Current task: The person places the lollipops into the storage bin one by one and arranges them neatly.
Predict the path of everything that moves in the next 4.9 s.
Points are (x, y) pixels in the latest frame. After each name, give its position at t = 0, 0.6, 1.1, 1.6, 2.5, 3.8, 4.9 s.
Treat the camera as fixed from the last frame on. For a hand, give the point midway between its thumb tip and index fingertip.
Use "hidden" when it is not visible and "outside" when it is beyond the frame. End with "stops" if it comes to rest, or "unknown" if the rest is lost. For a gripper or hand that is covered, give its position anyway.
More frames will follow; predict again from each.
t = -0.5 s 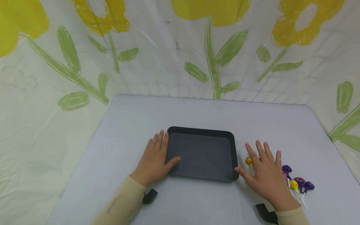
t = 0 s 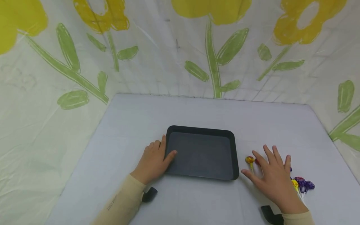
yellow lollipop: (250, 163) (250, 163) (249, 162) (249, 162) (247, 153) (217, 139) (192, 133)
right hand: (245, 163) (249, 161) (248, 160) (248, 160) (247, 150) (215, 137) (190, 131)

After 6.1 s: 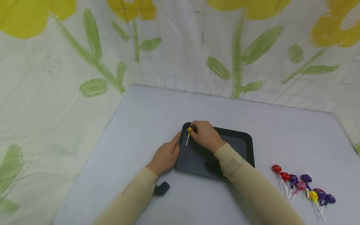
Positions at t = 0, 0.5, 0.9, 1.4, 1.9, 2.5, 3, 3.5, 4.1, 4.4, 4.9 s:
right hand: (187, 130) (184, 130) (184, 130) (185, 129) (189, 129) (194, 131) (200, 131) (208, 130) (220, 133) (224, 134) (235, 137)

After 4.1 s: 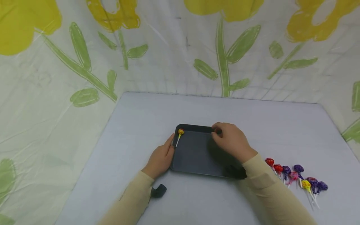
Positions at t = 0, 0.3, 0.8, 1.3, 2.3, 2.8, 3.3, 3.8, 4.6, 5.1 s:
red lollipop: (271, 164) (271, 164) hidden hidden hidden hidden hidden (270, 161) (269, 159) (266, 157)
right hand: (210, 132) (215, 133) (226, 134) (237, 136) (253, 143) (263, 150) (266, 157) (267, 160) (264, 160) (263, 155)

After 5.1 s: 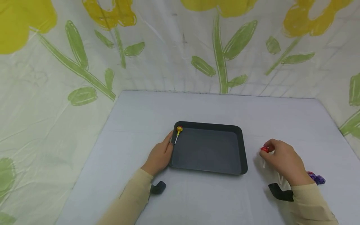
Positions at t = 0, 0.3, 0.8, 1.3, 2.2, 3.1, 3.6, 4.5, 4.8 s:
red lollipop: (264, 153) (262, 150) (257, 145) (252, 142) (236, 138) (221, 136) (213, 136) (200, 134) (196, 133)
right hand: (261, 151) (258, 148) (254, 143) (248, 140) (234, 137) (219, 135) (210, 135) (198, 135) (195, 133)

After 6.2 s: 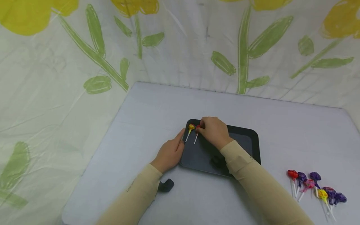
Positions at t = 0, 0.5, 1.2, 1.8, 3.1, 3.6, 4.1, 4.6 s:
right hand: (196, 130) (196, 129) (202, 131) (210, 132) (234, 139) (245, 143) (258, 150) (266, 157)

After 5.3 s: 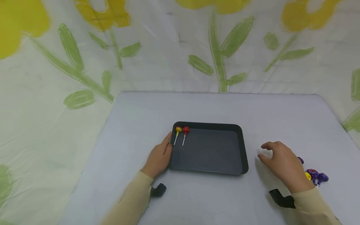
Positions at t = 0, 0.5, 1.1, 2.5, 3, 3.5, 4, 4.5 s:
red lollipop: (276, 162) (276, 162) (276, 162) (275, 157) (270, 151) (262, 144) (252, 141) (239, 139)
right hand: (259, 153) (266, 154) (271, 158) (271, 156) (266, 151) (258, 142) (248, 140) (235, 137)

